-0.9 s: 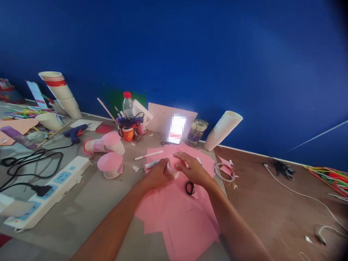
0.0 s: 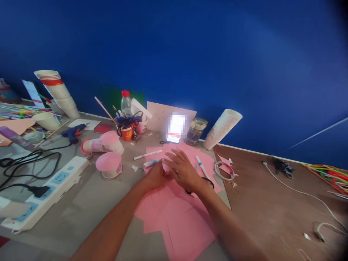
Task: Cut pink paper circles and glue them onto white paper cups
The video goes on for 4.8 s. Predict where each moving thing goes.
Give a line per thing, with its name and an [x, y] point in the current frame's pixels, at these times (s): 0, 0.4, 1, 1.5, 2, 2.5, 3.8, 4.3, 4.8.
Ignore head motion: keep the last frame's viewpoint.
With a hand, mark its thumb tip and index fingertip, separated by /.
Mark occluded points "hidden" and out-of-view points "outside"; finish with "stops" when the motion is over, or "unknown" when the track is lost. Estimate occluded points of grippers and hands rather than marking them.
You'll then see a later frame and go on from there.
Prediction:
white paper cup: [168, 173] [169, 173] [170, 173] [173, 174] [170, 173] [169, 173] [166, 156] [172, 160] [167, 165]
pink paper circle: [166, 166] [168, 165] [169, 164] [171, 165] [168, 166] [168, 166] hidden [165, 153] [160, 156]
right hand: [168, 168]/[161, 161] [169, 168]/[164, 159] [171, 167]/[165, 156] [174, 159]/[169, 150] [169, 165]/[163, 159] [169, 165]/[163, 159] [177, 162]/[175, 152] [177, 164]/[173, 163] [172, 168]/[170, 171]

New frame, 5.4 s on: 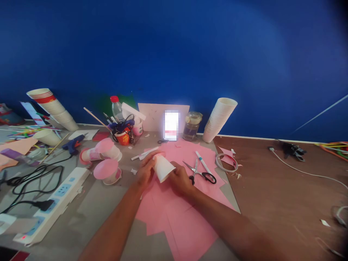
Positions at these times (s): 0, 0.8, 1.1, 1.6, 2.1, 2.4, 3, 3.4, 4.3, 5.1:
white paper cup: [164, 167] [165, 165] [169, 154] [161, 165] [158, 166] [156, 165] [162, 164] [162, 164] [166, 160] [172, 158]
pink paper circle: [157, 158] [156, 155] [156, 153] [153, 155] [153, 152] [150, 150] [153, 153] [154, 153] hidden [159, 177]
right hand: [168, 169]/[165, 171] [171, 168]/[166, 167] [181, 162]/[177, 155] [172, 171]/[167, 172] [171, 171]/[167, 161] [165, 173]/[164, 163] [172, 170]/[165, 166] [172, 169]/[165, 166] [175, 165]/[170, 158] [178, 168]/[174, 151]

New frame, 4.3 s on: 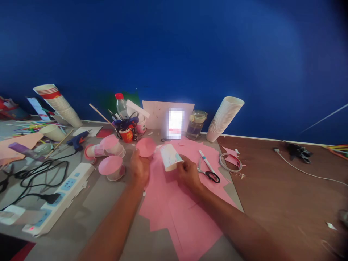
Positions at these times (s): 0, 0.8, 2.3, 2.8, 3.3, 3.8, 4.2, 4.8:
white paper cup: [171, 157] [176, 156] [177, 151] stops
white and blue glue stick: hidden hidden [177, 159] [176, 156] [174, 163] [176, 161] [177, 160] [179, 165]
right hand: [180, 163]/[174, 156] [183, 166]/[179, 149] [186, 150]/[183, 158] [191, 149]/[183, 151] [182, 152]/[183, 160] [183, 154]/[181, 159] [184, 158]/[180, 159] [187, 168]/[182, 163]

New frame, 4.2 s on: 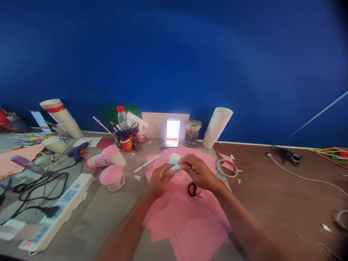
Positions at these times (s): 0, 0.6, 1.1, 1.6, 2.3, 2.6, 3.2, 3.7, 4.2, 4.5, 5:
white and blue glue stick: [175, 167] [177, 172] [165, 170] [161, 168] [160, 168] [163, 166] [159, 165] [149, 162] [171, 171] [175, 177] [175, 178]
left hand: [173, 170]/[178, 168] [171, 170]/[178, 172] [166, 167]/[168, 168] [160, 162]/[167, 169] [160, 161]/[165, 171] [164, 161]/[168, 166] [156, 158]/[160, 161] [147, 154]/[153, 156] [170, 167]/[178, 170] [176, 177]/[183, 178] [178, 176]/[182, 167]
right hand: [181, 165]/[177, 166] [184, 174]/[179, 169] [167, 179]/[171, 188] [164, 175]/[167, 185] [166, 175]/[170, 185] [171, 175]/[169, 180] [161, 185]/[165, 193] [162, 191]/[165, 191] [179, 160]/[173, 160] [177, 166]/[172, 172] [176, 166]/[183, 171]

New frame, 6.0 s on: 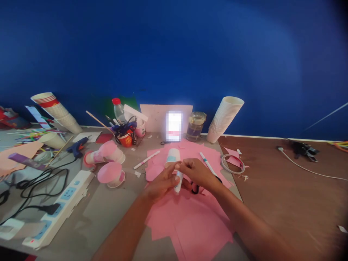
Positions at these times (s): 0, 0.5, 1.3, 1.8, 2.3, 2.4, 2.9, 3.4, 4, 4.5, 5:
pink paper circle: hidden [153, 170] [153, 170] [153, 170] [153, 170] [153, 170] [153, 170] [153, 170] [154, 173] [153, 191] [159, 184]
white and blue glue stick: [178, 181] [176, 176] [177, 180] [177, 180] [177, 184] [176, 180] [176, 175] [180, 170] [179, 174] [181, 173] [186, 170]
left hand: [180, 177]/[183, 162] [178, 174]/[182, 160] [179, 176]/[182, 159] [179, 176]/[181, 159] [179, 176]/[181, 158] [179, 175]/[181, 159] [168, 166]/[177, 157] [145, 152]/[145, 150] [150, 169]/[145, 163] [151, 177]/[150, 178] unknown
right hand: [176, 165]/[182, 172] [177, 163]/[178, 168] [176, 165]/[181, 171] [175, 167]/[177, 172] [175, 166]/[181, 173] [175, 165]/[179, 172] [179, 162]/[180, 169] [185, 157]/[181, 166] [184, 160]/[181, 168] [187, 161]/[181, 166] [190, 158]/[184, 164]

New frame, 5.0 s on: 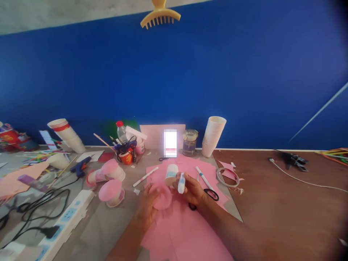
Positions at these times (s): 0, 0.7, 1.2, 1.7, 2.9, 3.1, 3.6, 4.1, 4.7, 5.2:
pink paper circle: [156, 197] [162, 190] [161, 198] [162, 199] [166, 197] [165, 197] [165, 195] [164, 196] [166, 197] [166, 199]
white and blue glue stick: [182, 183] [180, 181] [175, 180] [173, 191] [177, 194] [177, 196] [178, 193] [178, 196] [178, 190] [172, 196]
right hand: [184, 171]/[179, 178] [183, 177]/[178, 177] [178, 177]/[178, 176] [173, 194]/[170, 187] [175, 194]/[171, 190] [175, 196]/[172, 192] [177, 194]/[173, 191] [177, 196]/[173, 194] [177, 192]/[174, 187] [171, 198]/[167, 193]

